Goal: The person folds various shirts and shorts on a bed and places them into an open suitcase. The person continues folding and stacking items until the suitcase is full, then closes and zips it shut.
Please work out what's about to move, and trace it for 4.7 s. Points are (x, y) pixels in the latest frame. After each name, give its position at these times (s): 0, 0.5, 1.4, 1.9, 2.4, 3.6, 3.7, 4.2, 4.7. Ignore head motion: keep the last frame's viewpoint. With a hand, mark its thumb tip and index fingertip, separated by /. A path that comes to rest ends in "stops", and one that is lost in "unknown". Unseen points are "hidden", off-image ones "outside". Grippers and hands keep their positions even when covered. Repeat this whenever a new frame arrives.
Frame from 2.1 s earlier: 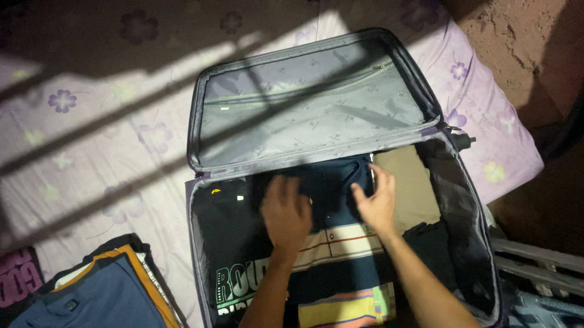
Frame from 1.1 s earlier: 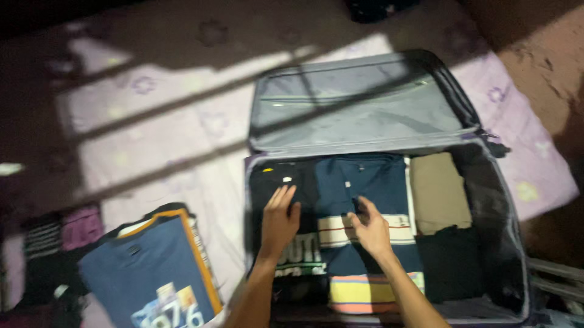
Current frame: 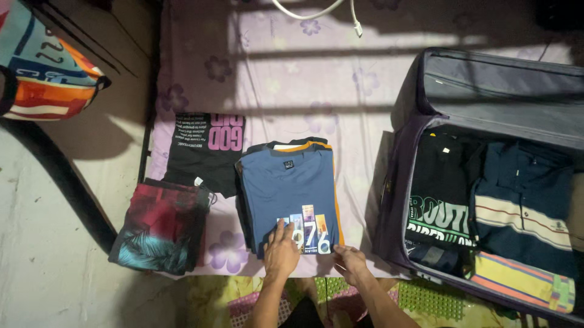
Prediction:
blue 1976 T-shirt: (290, 199) (288, 204) (301, 211) (360, 240) (506, 221) (474, 178) (475, 179) (468, 176) (463, 182)
left hand: (292, 242)/(290, 223) (323, 258)/(312, 221) (318, 261)/(330, 235) (314, 230)/(320, 217) (468, 206)/(465, 177) (435, 167)/(440, 137) (435, 178)/(444, 143) (437, 188)/(433, 148) (426, 204)/(414, 177)
right hand: (334, 245)/(336, 247) (328, 239)/(339, 238) (334, 217)/(319, 219) (383, 232)/(365, 229) (522, 218)/(496, 210) (478, 213)/(485, 180) (477, 199)/(483, 155) (480, 211)/(486, 164) (476, 238)/(483, 197)

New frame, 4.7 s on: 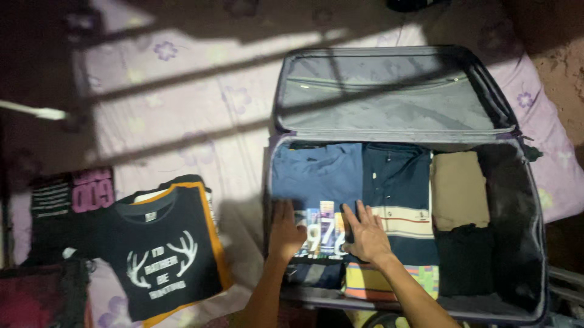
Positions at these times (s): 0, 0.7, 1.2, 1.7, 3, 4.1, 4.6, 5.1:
navy antler-print hunting T-shirt: (166, 255) (166, 255) (181, 247) (227, 279) (381, 199) (396, 191) (401, 197) (401, 197)
left hand: (300, 225)/(286, 200) (207, 296)/(208, 283) (194, 294)/(189, 286) (165, 291)/(139, 278) (345, 232)/(331, 208) (386, 177)/(394, 151) (378, 180)/(388, 157) (381, 179)/(390, 155)
right hand: (345, 251)/(347, 207) (237, 275)/(241, 266) (238, 268)/(228, 268) (255, 265)/(243, 261) (431, 231)/(427, 226) (373, 209)/(390, 184) (353, 222)/(362, 187) (356, 220)/(366, 190)

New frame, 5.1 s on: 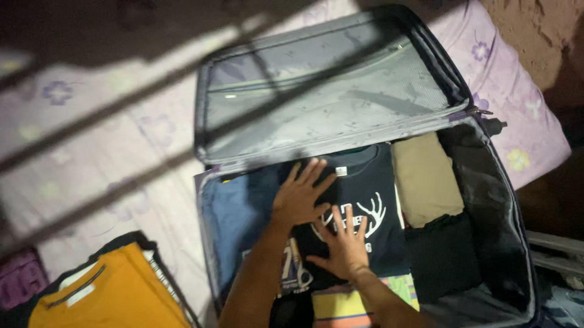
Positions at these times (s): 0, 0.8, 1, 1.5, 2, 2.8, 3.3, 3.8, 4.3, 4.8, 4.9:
orange T-shirt: (114, 296) (114, 296) (114, 296) (167, 299) (124, 326) outside outside (275, 240) (282, 233) (282, 240) (281, 238)
left hand: (327, 208)/(332, 176) outside outside outside outside outside outside (234, 284)/(218, 264) (258, 218)/(233, 194) (259, 221)/(226, 190) (261, 216)/(225, 184)
right hand: (309, 261)/(316, 219) (213, 315)/(222, 291) outside/(210, 307) outside/(212, 327) outside outside (293, 317)/(277, 292) (326, 283)/(326, 271) (325, 234)/(331, 234) (296, 234)/(291, 177) (293, 230)/(286, 172)

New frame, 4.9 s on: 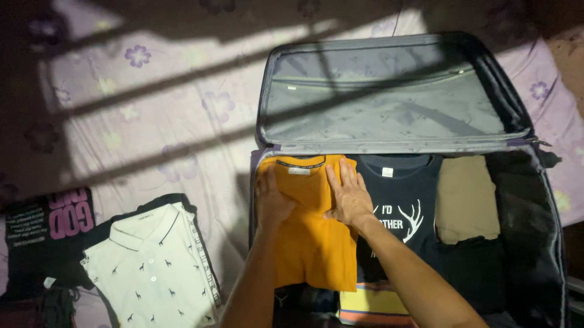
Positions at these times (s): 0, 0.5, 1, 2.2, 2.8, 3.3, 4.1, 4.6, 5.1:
red and teal patterned shorts: (36, 312) (36, 312) (36, 312) outside (149, 289) (246, 312) outside (266, 326) (305, 301)
left hand: (294, 199)/(268, 163) (297, 230)/(273, 209) (278, 255)/(271, 239) outside outside outside (189, 310)/(238, 301) (205, 302)/(240, 290) outside/(283, 293)
right hand: (324, 217)/(329, 163) (316, 243)/(329, 210) (313, 242)/(328, 215) outside/(107, 313) (166, 274)/(163, 272) (251, 296)/(224, 283) outside/(235, 324) outside/(275, 315) (329, 312)/(318, 287)

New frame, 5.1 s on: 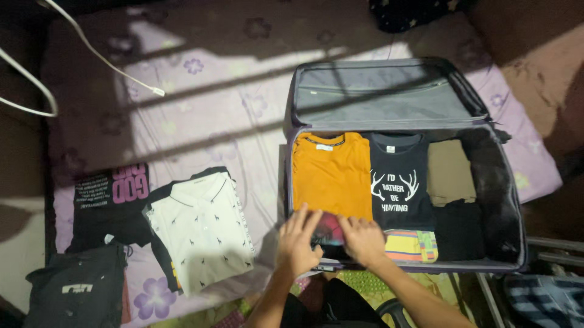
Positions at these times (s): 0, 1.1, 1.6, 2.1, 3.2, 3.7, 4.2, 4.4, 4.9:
red and teal patterned shorts: (328, 231) (322, 241) stops
dark gray shorts with white logo: (78, 290) (78, 290) (78, 290) (78, 290) (63, 303) (37, 285) (236, 250) (273, 253) (336, 232)
left hand: (313, 251)/(315, 216) (303, 245)/(306, 232) (313, 241)/(312, 226) (265, 241)/(260, 231) (70, 327)/outside (73, 291)/(63, 287) (235, 275)/(235, 263) (267, 273)/(275, 249) (310, 241)/(321, 230)
right hand: (348, 237)/(340, 215) (339, 249)/(330, 227) (345, 239)/(334, 223) (321, 237)/(325, 220) (170, 269)/(179, 255) (158, 252)/(171, 246) (264, 247)/(253, 235) (300, 250)/(290, 240) (370, 216)/(343, 211)

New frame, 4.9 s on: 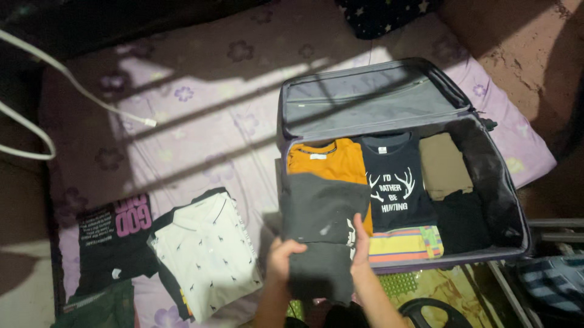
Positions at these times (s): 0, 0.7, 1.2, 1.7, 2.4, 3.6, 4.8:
dark gray shorts with white logo: (323, 235) (332, 234) (323, 214) (334, 241) (337, 237) stops
left hand: (298, 246)/(309, 235) (331, 237)/(329, 225) (315, 224)/(265, 215) (310, 258)/(310, 245) (328, 258)/(331, 227) (320, 243)/(322, 222) (314, 242)/(320, 227)
right hand: (358, 215)/(330, 214) (347, 198)/(345, 198) (343, 231)/(337, 204) (356, 252)/(338, 231) (358, 255)/(338, 229) (355, 255)/(339, 220) (362, 257)/(353, 224)

